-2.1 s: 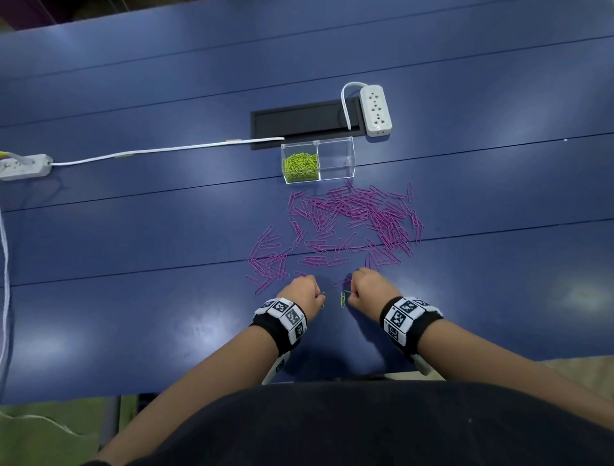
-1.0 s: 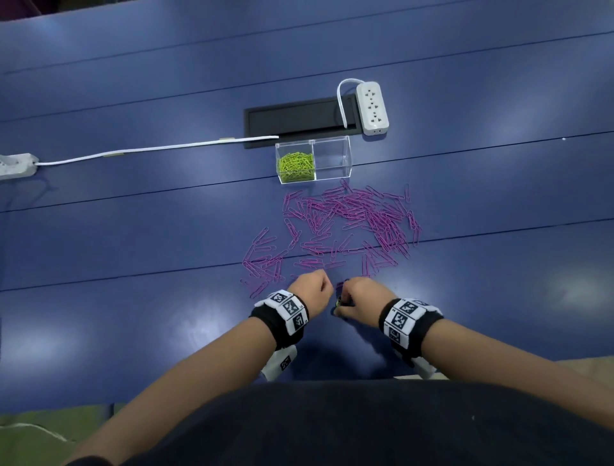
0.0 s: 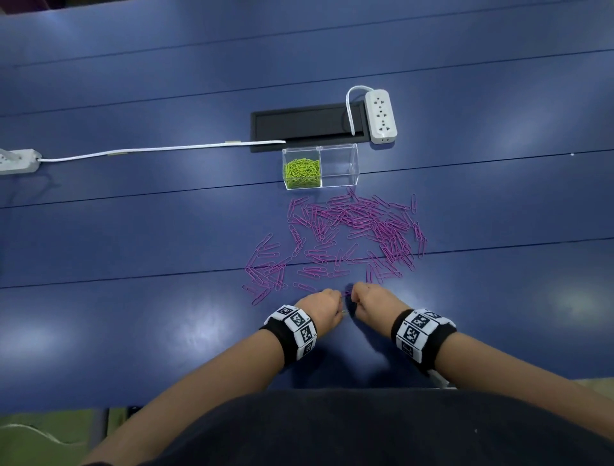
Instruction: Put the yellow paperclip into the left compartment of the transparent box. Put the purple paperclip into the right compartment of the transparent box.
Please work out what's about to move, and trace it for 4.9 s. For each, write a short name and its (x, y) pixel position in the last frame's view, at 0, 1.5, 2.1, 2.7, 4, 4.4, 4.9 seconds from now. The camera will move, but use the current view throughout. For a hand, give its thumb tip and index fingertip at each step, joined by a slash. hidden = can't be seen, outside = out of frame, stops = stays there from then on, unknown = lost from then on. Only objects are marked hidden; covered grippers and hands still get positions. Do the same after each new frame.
bunch of purple paperclips: (352, 213) (352, 213) (348, 215) (349, 217) (339, 169) stops
left hand: (340, 308)/(335, 301) (305, 153)/(309, 152) (340, 228)/(340, 198) (337, 216)/(333, 211) (324, 156)/(320, 159) (339, 161)/(330, 156) (285, 163)/(289, 171)
right hand: (361, 303)/(356, 298) (368, 170)/(356, 174) (351, 228)/(361, 200) (364, 212)/(360, 215) (379, 156)/(370, 156) (400, 182)/(390, 183) (350, 160)/(351, 158)

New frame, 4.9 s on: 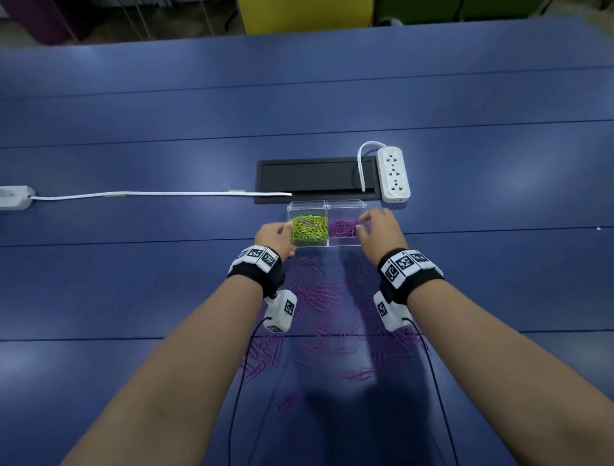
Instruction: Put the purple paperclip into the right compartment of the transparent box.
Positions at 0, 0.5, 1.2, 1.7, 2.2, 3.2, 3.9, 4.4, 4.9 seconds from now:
bunch of purple paperclips: hidden hidden hidden hidden hidden (332, 300) (348, 208) hidden hidden
bunch of purple paperclips: hidden hidden hidden hidden hidden (318, 300) (326, 274) (351, 218) hidden
left hand: (290, 221)/(294, 228) (288, 230)/(293, 250) (287, 231)/(294, 239) (287, 231)/(295, 243) (288, 221)/(291, 242) (318, 305)/(318, 288) (322, 276)/(321, 274) (347, 220)/(347, 220) (356, 270)/(355, 258)
right hand: (360, 225)/(361, 221) (318, 226)/(319, 223) (317, 229)/(320, 229) (313, 220)/(315, 220) (359, 219)/(354, 214) (338, 298)/(337, 293) (348, 211)/(348, 211) (405, 245)/(405, 241) (374, 307)/(392, 276)

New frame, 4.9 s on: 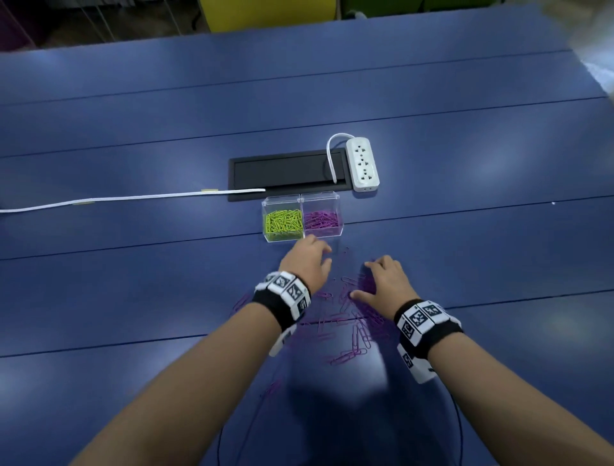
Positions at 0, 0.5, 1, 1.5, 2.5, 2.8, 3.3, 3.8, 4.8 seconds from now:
bunch of purple paperclips: (366, 284) (361, 284) (349, 240) (315, 205) hidden hidden hidden hidden hidden
bunch of purple paperclips: hidden (331, 289) (320, 285) (315, 259) hidden hidden hidden hidden hidden
bunch of purple paperclips: hidden hidden hidden hidden (351, 292) (361, 312) (362, 304) (326, 197) hidden
left hand: (330, 258)/(329, 247) (328, 290)/(326, 283) (318, 284)/(315, 284) (313, 262)/(310, 262) (349, 312)/(345, 282) (349, 318)/(344, 297) (336, 307)/(330, 299) (317, 279)/(316, 279) (347, 271)/(341, 259)
right hand: (350, 292)/(367, 261) (362, 291)/(365, 279) (344, 243)/(345, 242) (318, 208)/(317, 206) (353, 304)/(348, 276) (359, 331)/(357, 293) (362, 305)/(364, 306) (324, 200)/(327, 204) (390, 304)/(404, 286)

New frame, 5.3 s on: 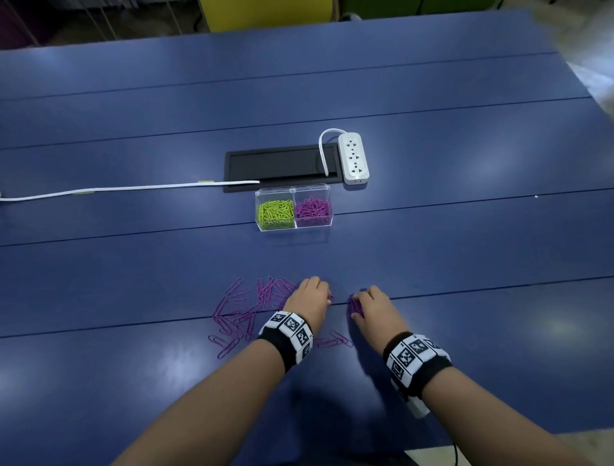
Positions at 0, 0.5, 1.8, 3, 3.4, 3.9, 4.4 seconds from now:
bunch of purple paperclips: hidden hidden (369, 321) (361, 332) (355, 330) (336, 277) (304, 195)
left hand: (328, 295)/(326, 290) (300, 290)/(312, 272) (298, 215)/(299, 214) (325, 323)/(323, 310) (325, 317)/(320, 308) (312, 320)/(318, 313) (307, 282)/(311, 280)
right hand: (353, 312)/(354, 294) (359, 298)/(352, 293) (342, 202)/(332, 199) (359, 341)/(357, 317) (360, 333)/(359, 327) (344, 281)/(344, 279) (312, 198)/(306, 198)

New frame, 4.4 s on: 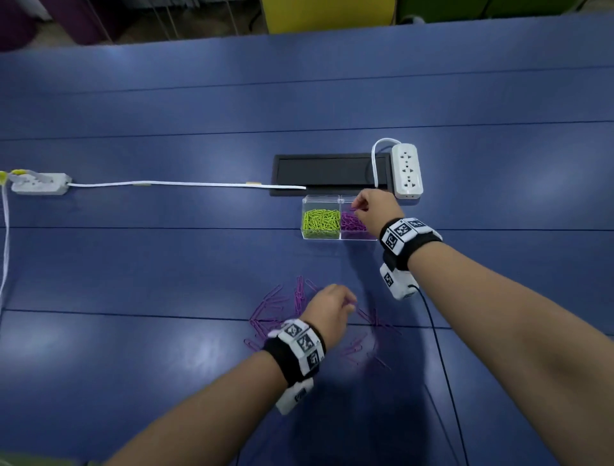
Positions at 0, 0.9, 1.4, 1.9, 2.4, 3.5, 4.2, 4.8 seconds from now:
bunch of purple paperclips: hidden hidden (345, 350) (344, 350) (367, 224) hidden hidden hidden
bunch of purple paperclips: hidden hidden (324, 338) (326, 331) (328, 319) hidden hidden hidden
bunch of purple paperclips: hidden hidden hidden hidden (374, 372) (374, 372) (368, 367) (365, 362)
left hand: (348, 299)/(352, 297) (337, 300)/(341, 292) (320, 337)/(326, 323) (316, 331)/(325, 317) (322, 318)/(327, 312) (357, 244)/(359, 234) (350, 352)/(351, 340) (332, 388)/(346, 369)
right hand: (361, 211)/(354, 211) (353, 330)/(365, 307) (346, 378)/(346, 351) (352, 354)/(350, 350) (366, 227)/(369, 225) (381, 361)/(384, 329) (372, 369)/(372, 361) (374, 364)/(369, 356)

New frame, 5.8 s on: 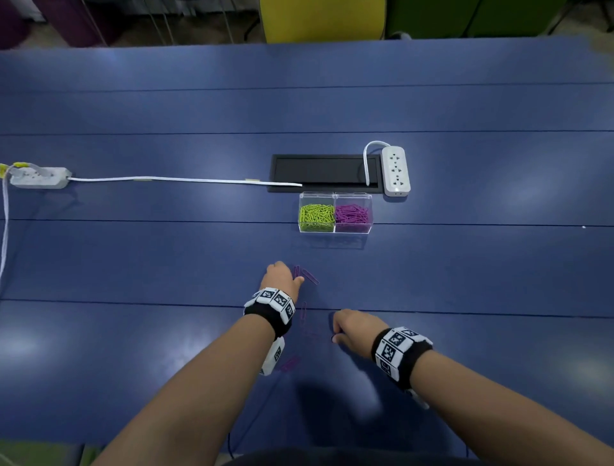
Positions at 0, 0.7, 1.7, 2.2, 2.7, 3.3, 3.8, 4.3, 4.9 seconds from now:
bunch of purple paperclips: (296, 273) (306, 264) hidden hidden hidden hidden hidden hidden hidden
purple paperclip: hidden hidden (446, 181) (438, 204) (430, 227) hidden hidden hidden hidden
left hand: (300, 277)/(283, 275) (303, 265)/(302, 263) (357, 215)/(359, 207) (319, 261)/(329, 261) (311, 284)/(319, 269) (297, 292)/(299, 289) (300, 306)/(299, 300) (304, 305)/(302, 293) (258, 303)/(252, 287)
right hand: (334, 334)/(338, 327) (354, 248)/(351, 247) (429, 214)/(422, 212) (440, 199)/(443, 189) (426, 235)/(431, 227) (338, 288)/(329, 276) (335, 304)/(334, 298) (326, 309)/(329, 312) (314, 337)/(311, 326)

